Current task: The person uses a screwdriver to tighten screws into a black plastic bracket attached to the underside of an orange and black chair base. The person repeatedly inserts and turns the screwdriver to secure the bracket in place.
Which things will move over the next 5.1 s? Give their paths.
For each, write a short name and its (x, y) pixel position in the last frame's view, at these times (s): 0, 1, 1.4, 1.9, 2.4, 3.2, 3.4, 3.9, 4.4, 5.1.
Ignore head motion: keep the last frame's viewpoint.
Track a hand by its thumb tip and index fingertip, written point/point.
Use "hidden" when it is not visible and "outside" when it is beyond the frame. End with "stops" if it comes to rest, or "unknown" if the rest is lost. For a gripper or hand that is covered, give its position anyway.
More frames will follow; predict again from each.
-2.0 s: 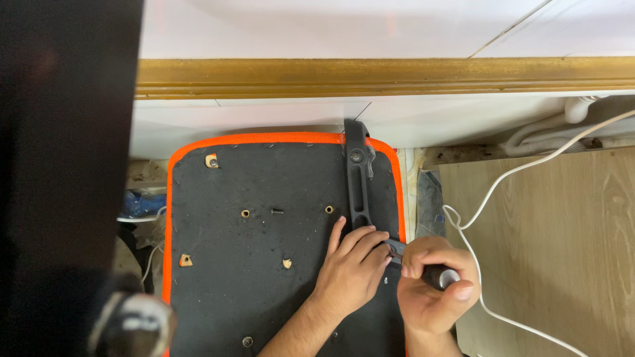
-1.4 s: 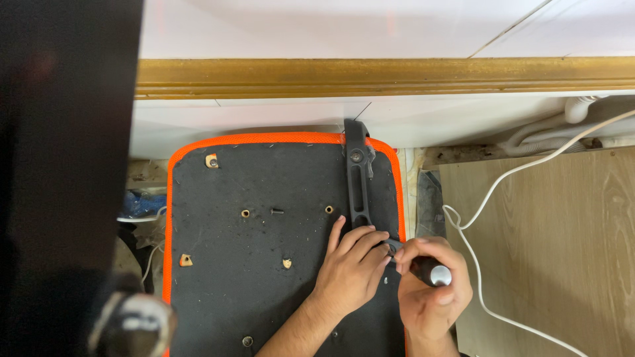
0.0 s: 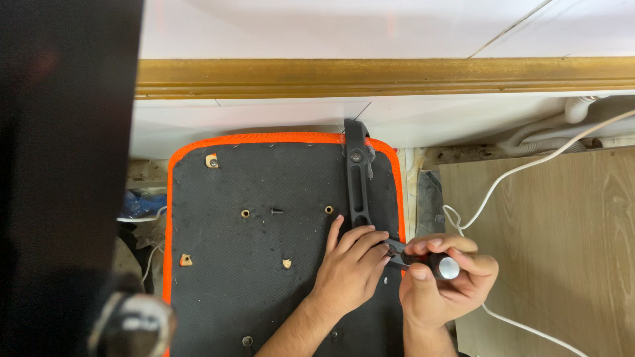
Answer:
red and black screwdriver: (434, 264) (440, 267) (433, 265) (429, 259) (439, 258) (430, 255) (433, 256) (433, 251) (431, 279) (435, 300)
right hand: (418, 272)/(453, 254) (428, 279)/(459, 254) (417, 276)/(450, 254) (418, 275)/(449, 249) (427, 262)/(457, 244) (447, 278)/(445, 239) (420, 263)/(453, 243) (448, 275)/(432, 235) (461, 305)/(433, 263) (475, 318)/(422, 304)

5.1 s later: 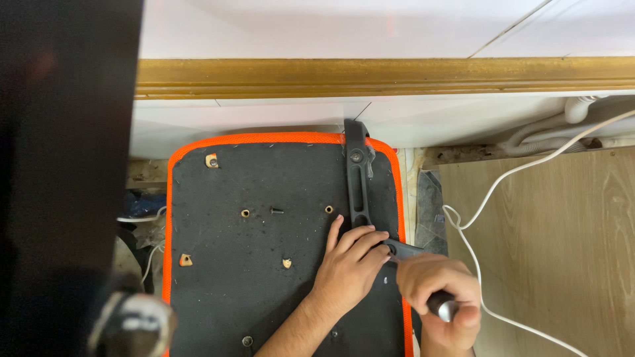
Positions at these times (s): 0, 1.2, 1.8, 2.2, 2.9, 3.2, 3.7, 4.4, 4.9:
red and black screwdriver: (436, 299) (416, 262) (419, 263) (420, 260) (420, 262) (421, 263) (423, 266) (421, 260) (467, 263)
right hand: (475, 317)/(422, 304) (443, 284)/(411, 245) (452, 283)/(417, 248) (448, 281)/(413, 243) (449, 282)/(414, 244) (453, 288)/(418, 247) (429, 310)/(432, 252) (427, 287)/(424, 241) (527, 289)/(476, 258)

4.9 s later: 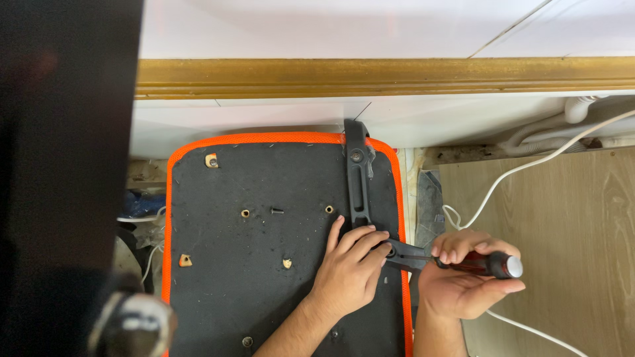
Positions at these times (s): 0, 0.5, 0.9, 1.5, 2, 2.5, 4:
red and black screwdriver: (466, 263) (468, 271) (464, 250) (469, 280) (453, 267) (416, 259) (416, 277)
right hand: (527, 289)/(476, 258) (530, 297)/(483, 268) (527, 262)/(492, 241) (511, 313)/(488, 273) (481, 295)/(470, 254) (435, 282)/(419, 241) (421, 295)/(422, 256)

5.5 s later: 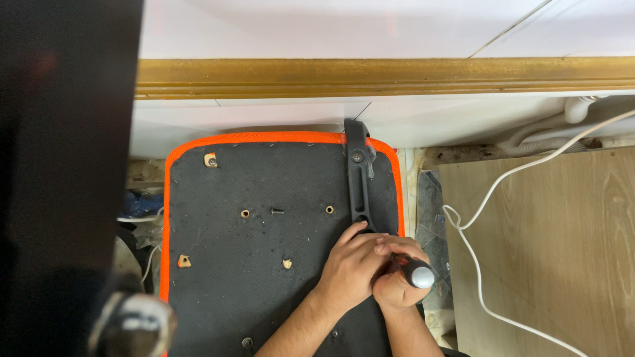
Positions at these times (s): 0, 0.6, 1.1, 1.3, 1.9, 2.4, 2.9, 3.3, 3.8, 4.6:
red and black screwdriver: (411, 270) (411, 257) (409, 252) (413, 250) (401, 249) (400, 246) (403, 250) (377, 253) (348, 235) (344, 235)
left hand: (386, 258)/(387, 250) (389, 256)/(387, 251) (390, 256)/(388, 250) (391, 255)/(388, 247) (390, 256)/(385, 249) (386, 253)/(385, 248) (388, 254)/(386, 247) (383, 252)/(386, 247) (382, 245)/(379, 238) (381, 245)/(379, 239)
right hand: (403, 259)/(394, 243) (390, 272)/(407, 243) (391, 269)/(411, 245) (401, 264)/(406, 241) (397, 262)/(392, 239) (382, 259)/(401, 241) (388, 258)/(396, 242) (407, 248)/(400, 233) (389, 249)/(397, 247) (391, 254)/(401, 249)

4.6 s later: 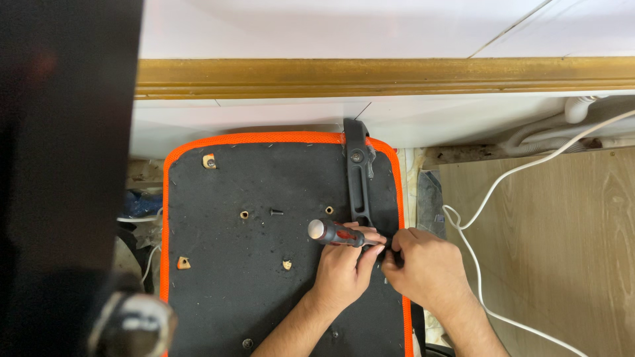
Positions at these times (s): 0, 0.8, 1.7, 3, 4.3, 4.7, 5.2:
red and black screwdriver: (343, 235) (333, 242) (289, 201) (418, 209) (412, 241) (406, 239) (387, 245)
black screw: (388, 248) (387, 244) (329, 211) hidden (331, 208) stops
left hand: (380, 245)/(378, 239) (372, 250)/(371, 242) (320, 219)/(320, 209) (335, 250)/(336, 222) (329, 214)/(331, 210) (334, 213)/(332, 210) (330, 212)/(327, 199)
right hand: (391, 254)/(400, 249) (396, 249)/(389, 236) (338, 215)/(333, 207) (411, 210)/(409, 198) (392, 234)/(400, 218) (382, 233)/(393, 219) (360, 236)/(369, 221)

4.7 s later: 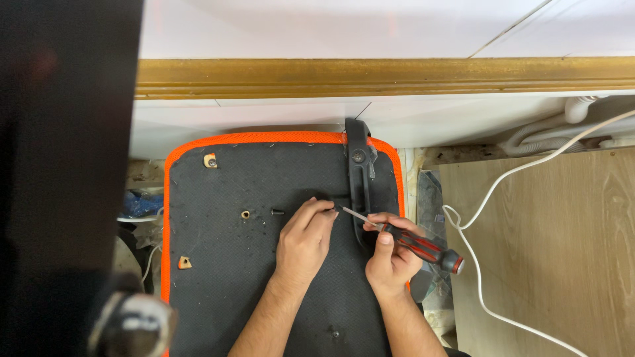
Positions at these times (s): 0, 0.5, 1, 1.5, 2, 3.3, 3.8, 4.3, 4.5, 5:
red and black screwdriver: (407, 239) (388, 245) (377, 236) (379, 235) (406, 235) (371, 228) (348, 237) (359, 237) (347, 237) (347, 239)
left hand: (334, 212)/(333, 210) (330, 211)/(327, 199) (330, 212)/(329, 200) (328, 214)/(335, 199) (337, 216)/(337, 203) (326, 216)/(329, 204) (325, 214)/(322, 202) (327, 215)/(324, 207) stops
right hand: (382, 232)/(393, 219) (360, 235)/(369, 221) (347, 230)/(352, 216) (350, 230)/(353, 217) (382, 231)/(391, 216) (359, 238)/(383, 213) (340, 248)/(356, 217) (348, 247)/(371, 220) (339, 250)/(353, 219) (338, 251)/(352, 219)

